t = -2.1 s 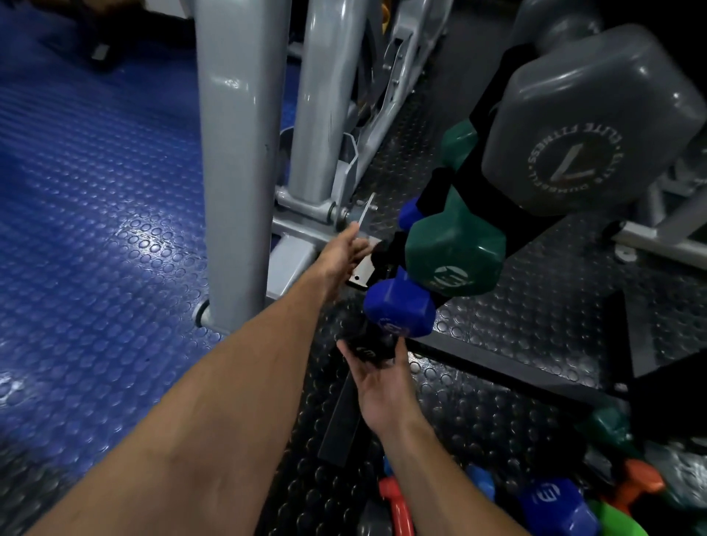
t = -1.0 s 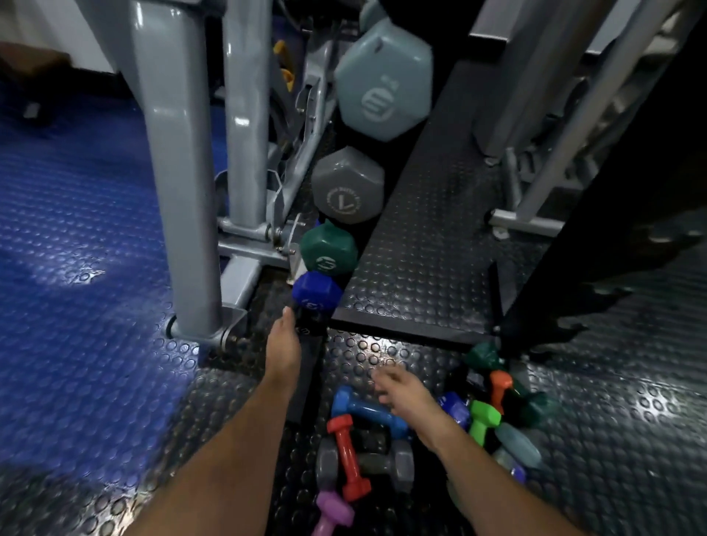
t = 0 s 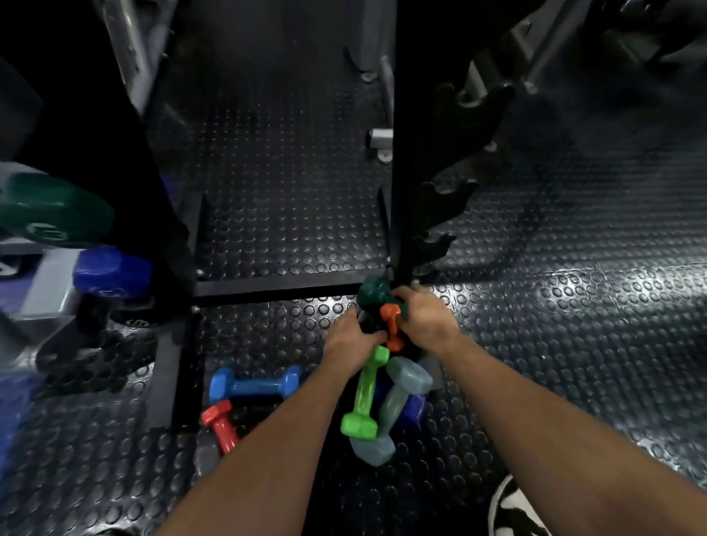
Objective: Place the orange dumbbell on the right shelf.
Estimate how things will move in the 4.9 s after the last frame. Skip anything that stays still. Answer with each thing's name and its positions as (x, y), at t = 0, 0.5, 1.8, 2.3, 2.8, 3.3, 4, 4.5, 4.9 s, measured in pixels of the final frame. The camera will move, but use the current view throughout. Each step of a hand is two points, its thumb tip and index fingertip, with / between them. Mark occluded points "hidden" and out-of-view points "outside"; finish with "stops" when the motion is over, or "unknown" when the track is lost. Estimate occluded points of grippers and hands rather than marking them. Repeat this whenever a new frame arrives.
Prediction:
orange dumbbell: (392, 327) (394, 340) (372, 203) hidden hidden hidden hidden hidden hidden
left hand: (387, 335)/(371, 322) (385, 330)/(372, 319) (336, 217)/(350, 226) unknown
right hand: (397, 312)/(393, 298) (388, 323)/(372, 302) (386, 204)/(386, 149) unknown

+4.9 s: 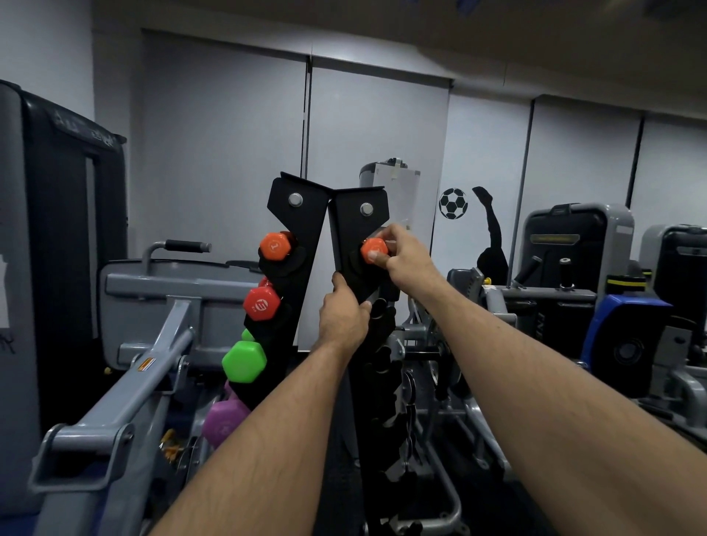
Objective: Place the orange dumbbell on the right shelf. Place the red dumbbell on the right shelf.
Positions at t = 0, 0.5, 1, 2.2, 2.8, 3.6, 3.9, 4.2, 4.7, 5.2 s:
left hand: (365, 303)/(345, 282) (364, 302)/(346, 281) (364, 302)/(346, 281) (363, 303)/(345, 281) (363, 304)/(343, 284) (365, 386)/(347, 363) outside/(332, 523) outside outside outside
right hand: (368, 253)/(374, 238) (369, 253)/(375, 239) (371, 248)/(375, 241) (366, 252)/(376, 241) (363, 269)/(379, 241) (369, 373)/(390, 332) outside/(372, 528) outside outside outside

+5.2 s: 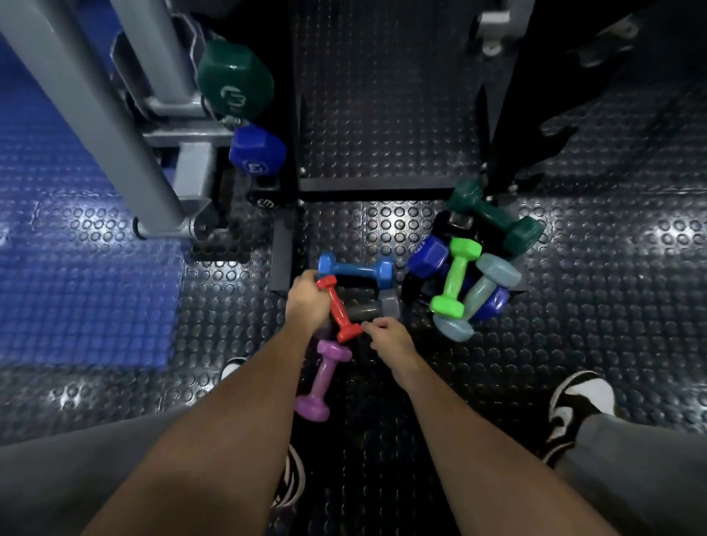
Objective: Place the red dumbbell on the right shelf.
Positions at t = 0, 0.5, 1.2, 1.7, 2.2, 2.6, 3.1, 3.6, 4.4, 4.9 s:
red dumbbell: (339, 309) (338, 300) (431, 190) hidden hidden hidden hidden hidden hidden hidden
left hand: (327, 286)/(323, 277) (328, 287)/(326, 278) (359, 201)/(353, 205) outside unknown
right hand: (358, 323)/(365, 327) (344, 333)/(343, 334) (428, 260)/(428, 233) unknown

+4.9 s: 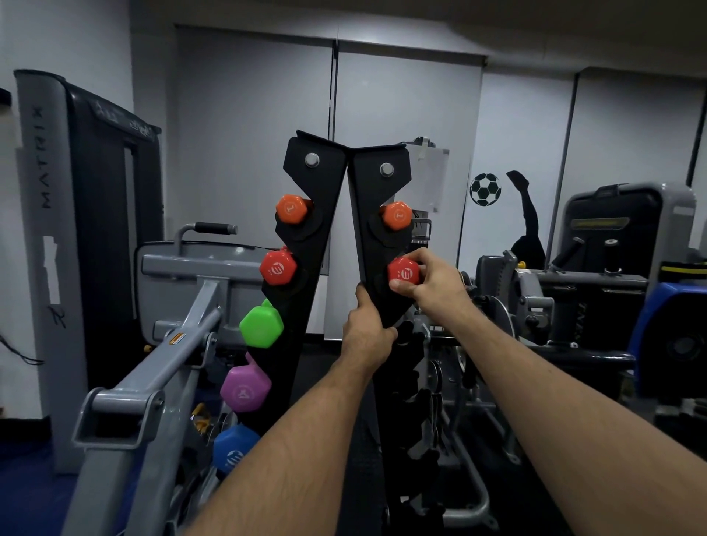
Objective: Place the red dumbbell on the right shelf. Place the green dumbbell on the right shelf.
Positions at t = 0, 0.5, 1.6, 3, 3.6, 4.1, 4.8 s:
bright green dumbbell: outside outside outside outside outside outside (420, 498)
left hand: (389, 330)/(363, 285) (392, 330)/(365, 290) outside outside outside outside (397, 455)/(387, 459)
right hand: (387, 284)/(400, 262) (388, 297)/(409, 253) outside outside outside outside outside/(438, 502)

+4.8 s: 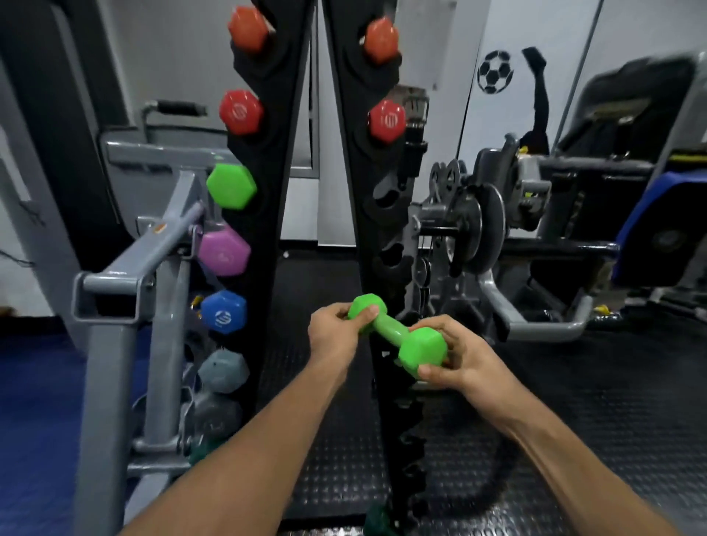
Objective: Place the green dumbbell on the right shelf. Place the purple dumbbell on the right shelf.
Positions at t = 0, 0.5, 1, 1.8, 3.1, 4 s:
bright green dumbbell: (394, 332) (449, 190) (413, 177) (396, 186) stops
left hand: (377, 309)/(368, 313) (392, 227)/(355, 194) (383, 231)/(348, 189) (384, 230)/(351, 190) (322, 399)/(299, 386) outside
right hand: (413, 376)/(411, 337) (432, 227)/(455, 198) (397, 200)/(414, 176) (380, 203)/(395, 182) (354, 441)/(392, 394) outside

